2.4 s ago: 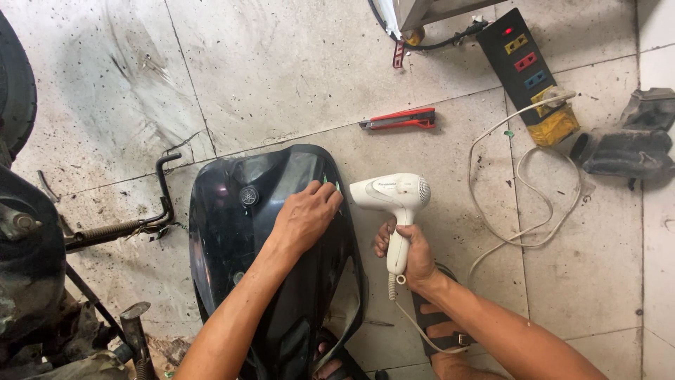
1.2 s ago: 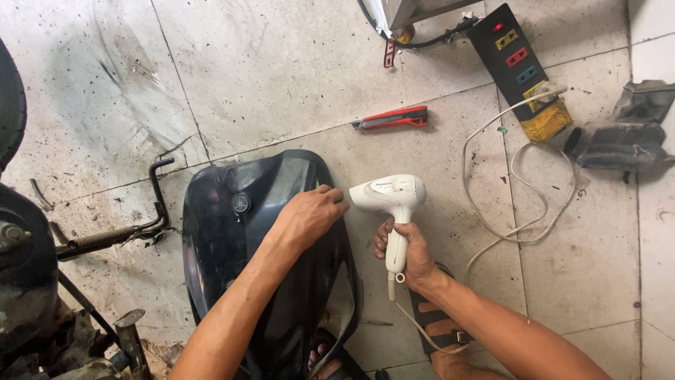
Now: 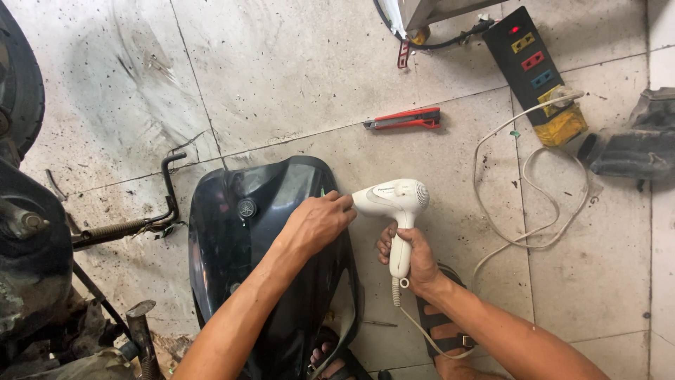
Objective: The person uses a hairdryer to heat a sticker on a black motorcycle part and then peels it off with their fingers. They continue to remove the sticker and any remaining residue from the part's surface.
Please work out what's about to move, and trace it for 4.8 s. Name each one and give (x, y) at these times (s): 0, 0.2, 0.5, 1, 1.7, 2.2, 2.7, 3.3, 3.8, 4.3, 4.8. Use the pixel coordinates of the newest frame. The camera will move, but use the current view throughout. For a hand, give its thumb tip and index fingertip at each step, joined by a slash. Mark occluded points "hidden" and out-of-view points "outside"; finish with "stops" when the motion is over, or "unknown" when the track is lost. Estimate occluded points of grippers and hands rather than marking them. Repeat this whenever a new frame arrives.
white hairdryer: (401, 207) (401, 206) (400, 206) (399, 206) (398, 208) (391, 208) (390, 209) (388, 208) (398, 204) (382, 179) (379, 183)
green and white sticker piece: (324, 193) (324, 194) (324, 195) (324, 195) (341, 218) (332, 203) (329, 197) (329, 198) (327, 209) (327, 209) (321, 210)
left hand: (345, 212)/(342, 217) (344, 218)/(337, 225) (346, 222)/(340, 222) (345, 214)/(341, 213) (335, 208)/(335, 207) (337, 224)/(333, 216) (336, 211)/(331, 211) (332, 210)/(332, 215) (307, 204)/(305, 191) (260, 214)/(258, 213) (267, 210)/(267, 203)
right hand: (399, 228)/(394, 233) (399, 227)/(394, 231) (398, 227)/(393, 230) (399, 227)/(392, 231) (397, 228)/(392, 233) (388, 238)/(385, 237) (387, 240)/(386, 237) (389, 235)/(384, 229) (393, 233)/(388, 230) (389, 215)/(397, 198) (334, 225)/(331, 219)

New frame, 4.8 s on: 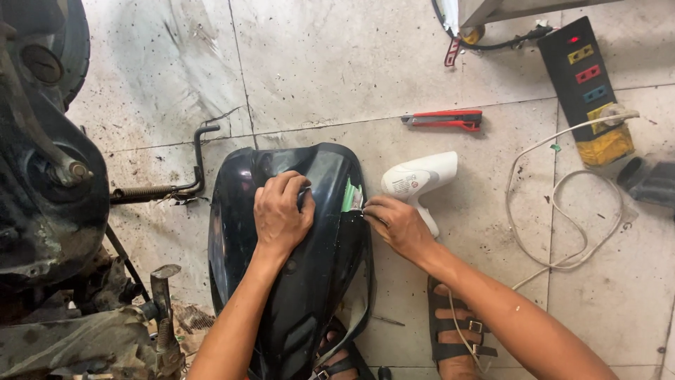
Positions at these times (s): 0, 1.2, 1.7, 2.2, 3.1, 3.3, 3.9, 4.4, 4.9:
white hairdryer: (418, 183) (418, 183) (416, 190) (452, 245) (469, 299) (555, 318) (580, 267) outside hidden
black motorcycle front fairing: (290, 255) (290, 255) (290, 255) (325, 256) (404, 242) (373, 218) (287, 178) (326, 125) outside
green and white sticker piece: (356, 199) (336, 208) hidden hidden hidden hidden hidden hidden hidden
left hand: (306, 192)/(308, 185) (351, 211)/(351, 199) (332, 198)/(329, 193) (279, 344)/(259, 331) outside outside (258, 379)/(286, 362) (298, 289)/(311, 280) unknown
right hand: (367, 216)/(364, 211) (369, 202)/(369, 196) (417, 227)/(432, 215) (419, 263)/(402, 285) (460, 316)/(468, 304) (518, 364)/(515, 348) outside/(500, 353) outside outside

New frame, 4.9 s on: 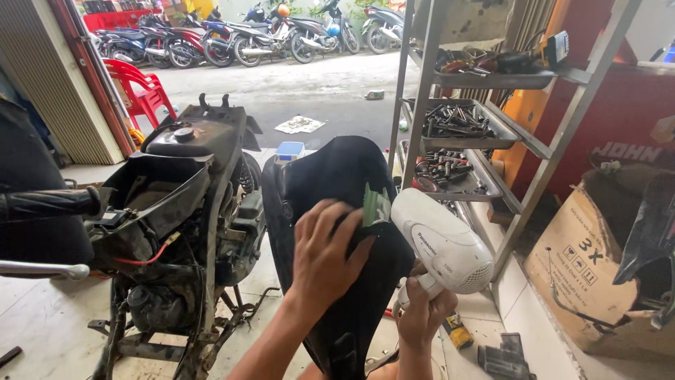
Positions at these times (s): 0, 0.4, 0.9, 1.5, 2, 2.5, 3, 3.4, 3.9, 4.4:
white hairdryer: (443, 248) (440, 234) (439, 215) (441, 200) (434, 202) (429, 200) (427, 200) (423, 201) (422, 201) (455, 199)
black motorcycle front fairing: (337, 248) (337, 242) (333, 229) (324, 215) (323, 215) (319, 213) (321, 211) (322, 211) (320, 213) (336, 208)
green and white sticker piece: (381, 209) (381, 191) (369, 174) (366, 160) (359, 160) (353, 158) (344, 163) (339, 166) (335, 164) (222, 106)
left hand: (370, 238)/(361, 213) (379, 207)/(376, 205) (365, 185)/(367, 175) (369, 174)/(366, 175) (356, 165)/(353, 169) (350, 165)/(349, 170) (343, 163)/(340, 170) (342, 159)/(338, 165) (332, 154)/(327, 161) (230, 127)/(210, 101)
right hand: (414, 283)/(412, 274) (415, 271)/(413, 258) (409, 255)/(410, 241) (410, 246)/(412, 232) (403, 247)/(406, 232) (399, 245)/(402, 232) (400, 246)/(402, 233) (400, 246)/(402, 230) (400, 248)/(404, 225) (422, 244)/(421, 235)

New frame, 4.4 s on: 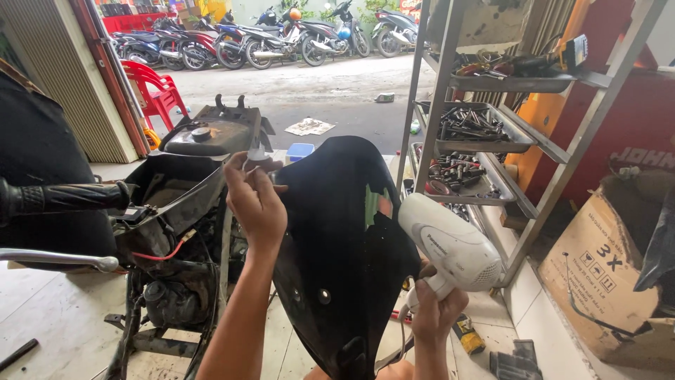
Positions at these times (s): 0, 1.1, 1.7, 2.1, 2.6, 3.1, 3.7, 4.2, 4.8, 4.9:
white hairdryer: (449, 248) (429, 250) (431, 250) (425, 249) (422, 249) (426, 246) (407, 188) (435, 258) (421, 251) (419, 251)
black motorcycle front fairing: (342, 249) (338, 249) (339, 247) (336, 247) (336, 246) (337, 241) (337, 197) (361, 248) (349, 249) (348, 249)
left hand: (260, 171)/(249, 150) (277, 170)/(279, 165) (290, 163)/(296, 154) (282, 165)/(289, 156) (286, 177)/(284, 160) (277, 292)/(297, 284) (285, 238)/(306, 243) (304, 255)/(318, 271) (295, 251)/(308, 273) (295, 250)/(307, 272)
right hand: (420, 286)/(419, 277) (408, 293)/(409, 271) (408, 291)/(413, 268) (407, 291)/(408, 269) (402, 289)/(407, 266) (405, 287)/(408, 265) (389, 224)/(390, 221) (413, 287)/(443, 256) (400, 279)/(425, 252) (401, 281)/(422, 253)

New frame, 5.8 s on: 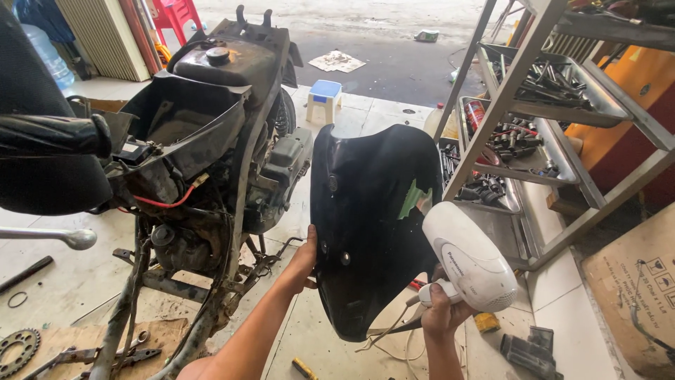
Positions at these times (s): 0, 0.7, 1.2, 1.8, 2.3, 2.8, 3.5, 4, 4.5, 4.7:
white hairdryer: (468, 262) (499, 258) (457, 237) (424, 320) (409, 301) stops
black motorcycle front fairing: (372, 224) (378, 227) (363, 265) (340, 273) (350, 265) stops
left hand: (310, 226)/(326, 246) (305, 218)/(311, 218) (350, 233)/(336, 224) (331, 236)/(319, 239) (345, 238)/(334, 242) (349, 242)/(338, 245) stops
right hand: (438, 289)/(485, 270) (446, 275)/(492, 250) (432, 249)/(446, 251) (413, 324)/(421, 325) (371, 254)/(375, 248) (372, 251)/(373, 253) (376, 254)/(373, 257) (384, 252)/(380, 249) (374, 261)/(376, 258) (374, 259)/(375, 260)

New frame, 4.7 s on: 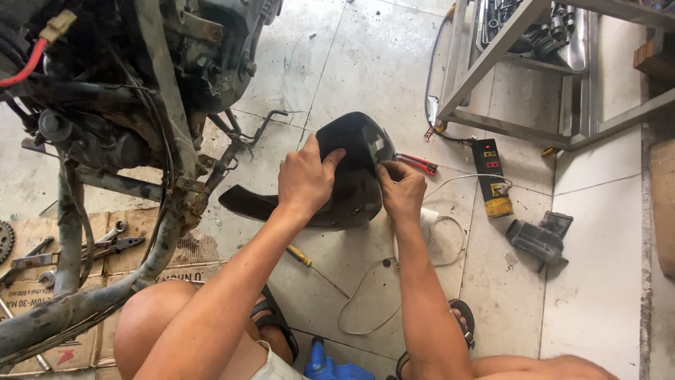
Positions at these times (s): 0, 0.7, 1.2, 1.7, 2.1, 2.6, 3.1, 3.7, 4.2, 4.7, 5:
black motorcycle front fairing: (344, 177) (344, 178) (346, 179) (351, 179) (347, 176) (350, 180) (355, 183) (353, 186) (342, 201) (336, 203) (334, 204)
left hand: (344, 150)/(323, 157) (344, 149)/(324, 160) (347, 152)/(326, 162) (354, 154)/(329, 154) (351, 149)/(328, 152) (354, 156)/(330, 158) (357, 162)/(335, 164) (355, 164)/(334, 170) (360, 164)/(334, 146) (352, 180)/(345, 162) (352, 178)/(345, 162)
right hand: (377, 167)/(378, 167) (383, 169)/(383, 167) (384, 164)/(382, 167) (386, 166)/(382, 170) (380, 168)/(393, 159) (385, 170)/(397, 158) (397, 173)/(416, 163) (389, 176)/(391, 175) (370, 187)/(368, 187) (362, 185)/(360, 185) (364, 184)/(362, 184)

